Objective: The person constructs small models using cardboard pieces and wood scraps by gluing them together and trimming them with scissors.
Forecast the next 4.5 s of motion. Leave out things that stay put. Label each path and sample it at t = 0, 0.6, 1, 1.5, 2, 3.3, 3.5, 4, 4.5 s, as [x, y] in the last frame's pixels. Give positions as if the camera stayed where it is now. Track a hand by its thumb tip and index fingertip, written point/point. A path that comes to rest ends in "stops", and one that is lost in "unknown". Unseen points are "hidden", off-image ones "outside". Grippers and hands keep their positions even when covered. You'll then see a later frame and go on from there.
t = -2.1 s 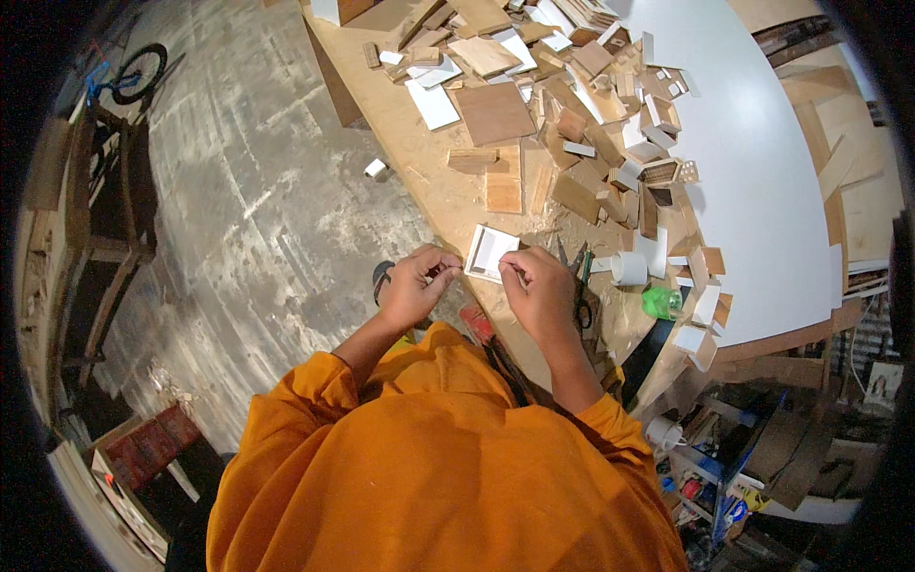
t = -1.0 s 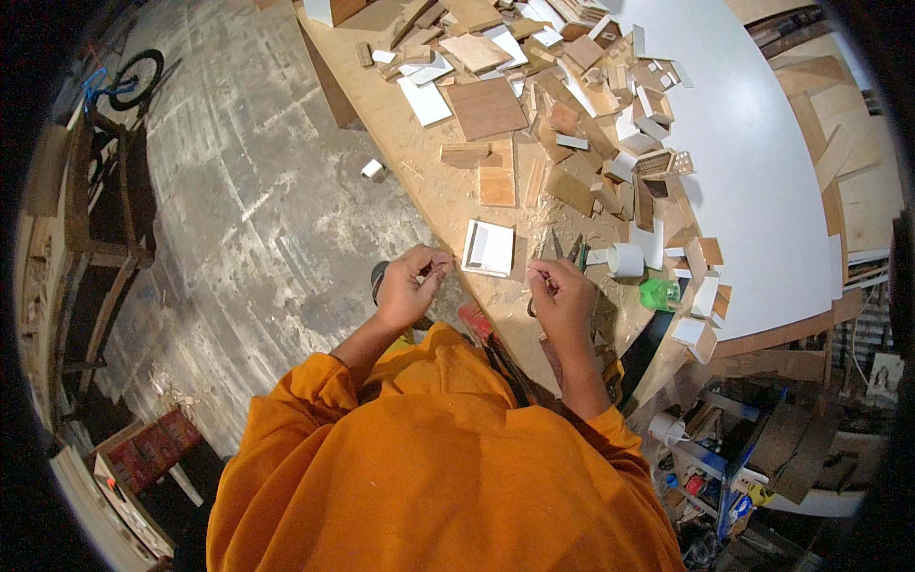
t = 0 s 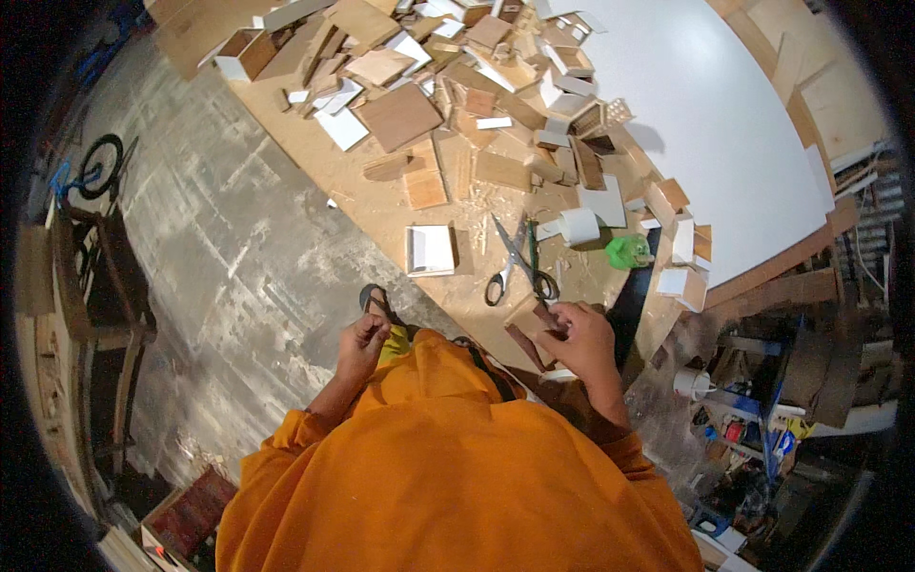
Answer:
narrow white-faced wood block: [493, 123] [493, 123] [493, 123] [493, 123] [493, 123] [432, 225] [432, 224] [436, 212] [457, 199]
left hand: [385, 326]/[386, 330] [411, 335]/[407, 344] [423, 337]/[412, 347] [408, 339]/[410, 342] [362, 338]/[370, 335] [336, 307]/[343, 299] [335, 307]/[344, 301] [335, 311]/[344, 304] [343, 311]/[350, 305]
right hand: [541, 332]/[556, 310] [585, 337]/[590, 327] [567, 366]/[571, 357] [598, 314]/[596, 296] [509, 144]/[509, 138] [445, 229]/[445, 223] [442, 230]/[444, 224] [449, 213]/[452, 207] [471, 160]/[473, 139]

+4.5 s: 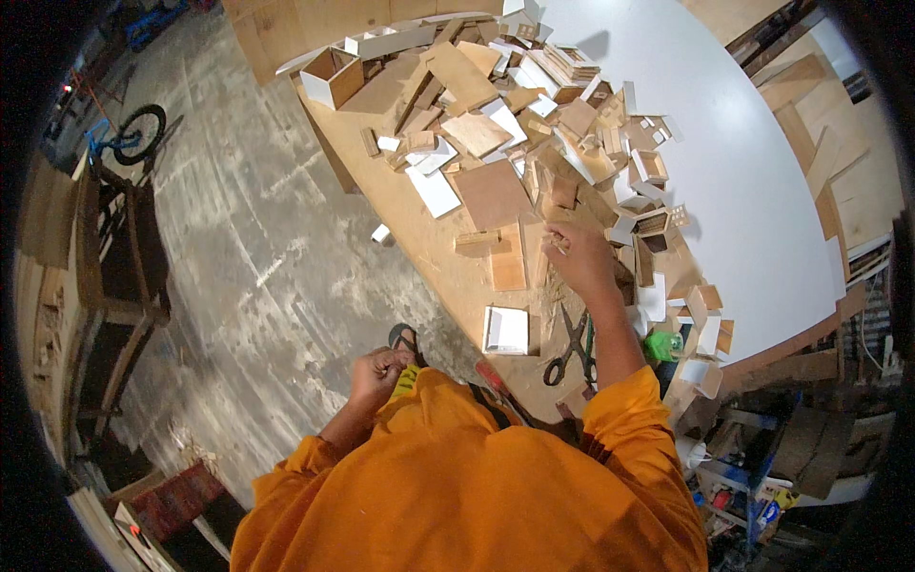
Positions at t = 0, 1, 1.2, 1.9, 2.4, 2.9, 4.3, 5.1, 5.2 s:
brown square board: [493, 194] [571, 194] [573, 190] [583, 207] stops
narrow white-faced wood block: [530, 282] [566, 262] stops
thin white-faced wood strip: hidden hidden hidden hidden [525, 201] [544, 211] [533, 285] [513, 294] [511, 294]
left hand: [398, 363]/[406, 359] [381, 323]/[378, 323] [381, 303]/[376, 306] [376, 308]/[372, 308] [380, 305]/[375, 308] [381, 307]/[376, 310] [410, 329]/[409, 329] [392, 377]/[389, 378] [391, 377]/[387, 379]
right hand: [549, 248]/[553, 227] [565, 222]/[581, 173] [563, 218]/[572, 179] [514, 212]/[517, 185] [518, 219]/[537, 215] [528, 213]/[537, 211] [542, 282]/[546, 274] [529, 295]/[531, 289] [528, 294]/[529, 289]

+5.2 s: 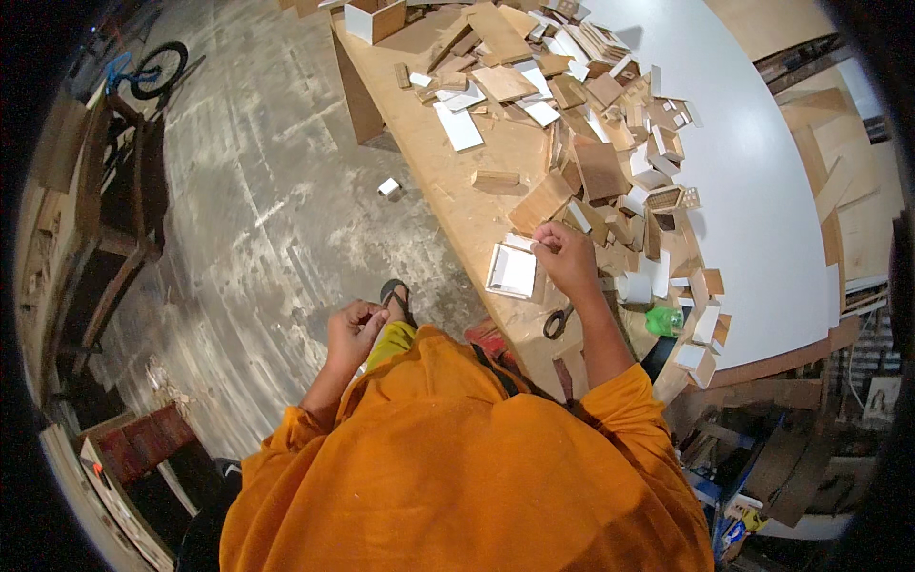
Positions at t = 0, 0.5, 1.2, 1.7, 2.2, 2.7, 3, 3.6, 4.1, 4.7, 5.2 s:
left hand: [384, 312]/[379, 315] [382, 310]/[378, 312] [484, 289]/[487, 264] [490, 285]/[494, 261] [489, 284]/[493, 258] [489, 280]/[491, 259] stops
right hand: [537, 244]/[539, 239] [529, 252]/[531, 246] [531, 259]/[534, 248] [523, 260]/[527, 250] [522, 259]/[526, 250] [521, 258]/[526, 252] [522, 257]/[527, 253] [519, 259]/[524, 256] [517, 259]/[523, 253] [514, 268]/[521, 246] [540, 268]/[541, 249]

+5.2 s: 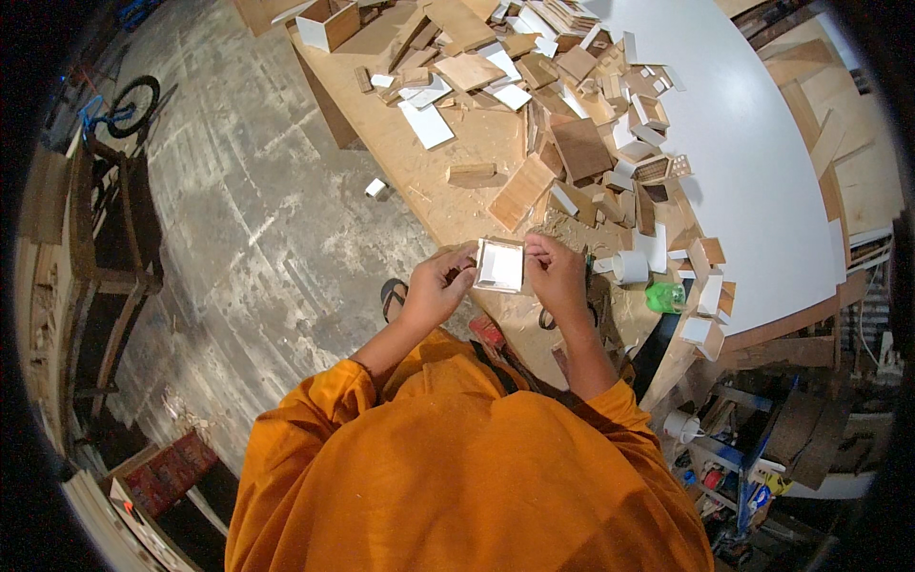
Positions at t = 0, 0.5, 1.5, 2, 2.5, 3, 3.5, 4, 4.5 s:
thin white-faced wood strip: [503, 240] [502, 241] [501, 241] [501, 241] [502, 243] [502, 255] [502, 268] [501, 282] [518, 297]
left hand: [472, 272]/[474, 250] [476, 271]/[476, 248] [468, 283]/[475, 257] [467, 285]/[475, 256] [464, 286]/[475, 255] [465, 287]/[475, 255] [467, 285]/[475, 254] [460, 277]/[467, 257] [515, 307]/[522, 292]
right hand: [529, 257]/[528, 237] [523, 255]/[522, 239] [522, 258]/[522, 238] [522, 260]/[522, 239] [521, 276]/[520, 254] [498, 295]/[497, 287] [495, 297]/[494, 290] [505, 291]/[510, 280] [522, 313]/[526, 304]

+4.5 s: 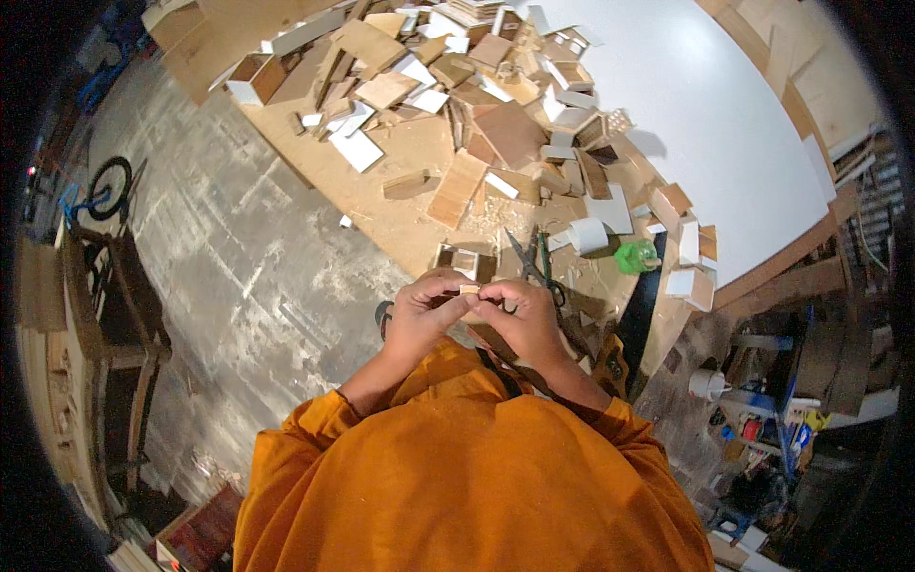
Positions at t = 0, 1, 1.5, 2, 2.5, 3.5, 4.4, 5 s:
black-handled scissors: [530, 269] [526, 279] [523, 282] [556, 276] [581, 277] [585, 362] [574, 397] [595, 389]
thin white-faced wood strip: [469, 290] [485, 315] [472, 298] [467, 280] [495, 301] [508, 320] [511, 364] [519, 362]
left hand: [468, 301]/[473, 285] [488, 318]/[489, 311] [472, 305]/[471, 282] [461, 284]/[462, 262] [501, 310]/[493, 259] [500, 326]/[503, 314] [508, 368]/[510, 360] [516, 363]/[527, 355]
right hand: [477, 306]/[480, 295] [512, 294]/[538, 278] [503, 299]/[525, 294] [538, 284]/[542, 273] [522, 307]/[541, 261] [542, 396]/[551, 339] [533, 412]/[553, 392] [531, 419]/[553, 376]

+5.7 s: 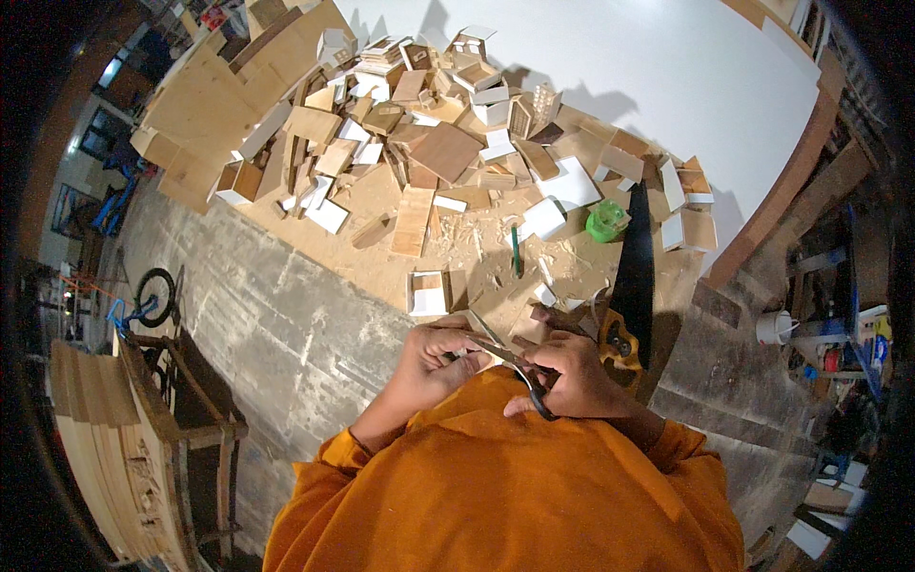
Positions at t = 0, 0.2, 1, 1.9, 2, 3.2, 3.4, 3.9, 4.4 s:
black-handled scissors: [510, 357] [512, 357] [556, 309] [551, 305] stops
thin white-faced wood strip: [482, 355] [485, 355] [483, 341] [467, 336] [469, 336] [464, 331] [466, 333] [527, 338] hidden
left hand: [485, 356]/[494, 350] [488, 357]/[494, 351] [475, 341]/[480, 333] [457, 333]/[462, 326] [459, 333]/[465, 325] [456, 330]/[456, 327] [457, 332]/[455, 331] [522, 340]/[520, 331] [592, 275]/[592, 265]
right hand: [508, 411]/[522, 361] [509, 408]/[534, 371] [539, 349]/[561, 302] [565, 309]/[563, 275] [556, 315]/[549, 280] [607, 259]/[594, 235] [633, 231]/[634, 212] [627, 220]/[633, 212] [613, 220]/[616, 218]

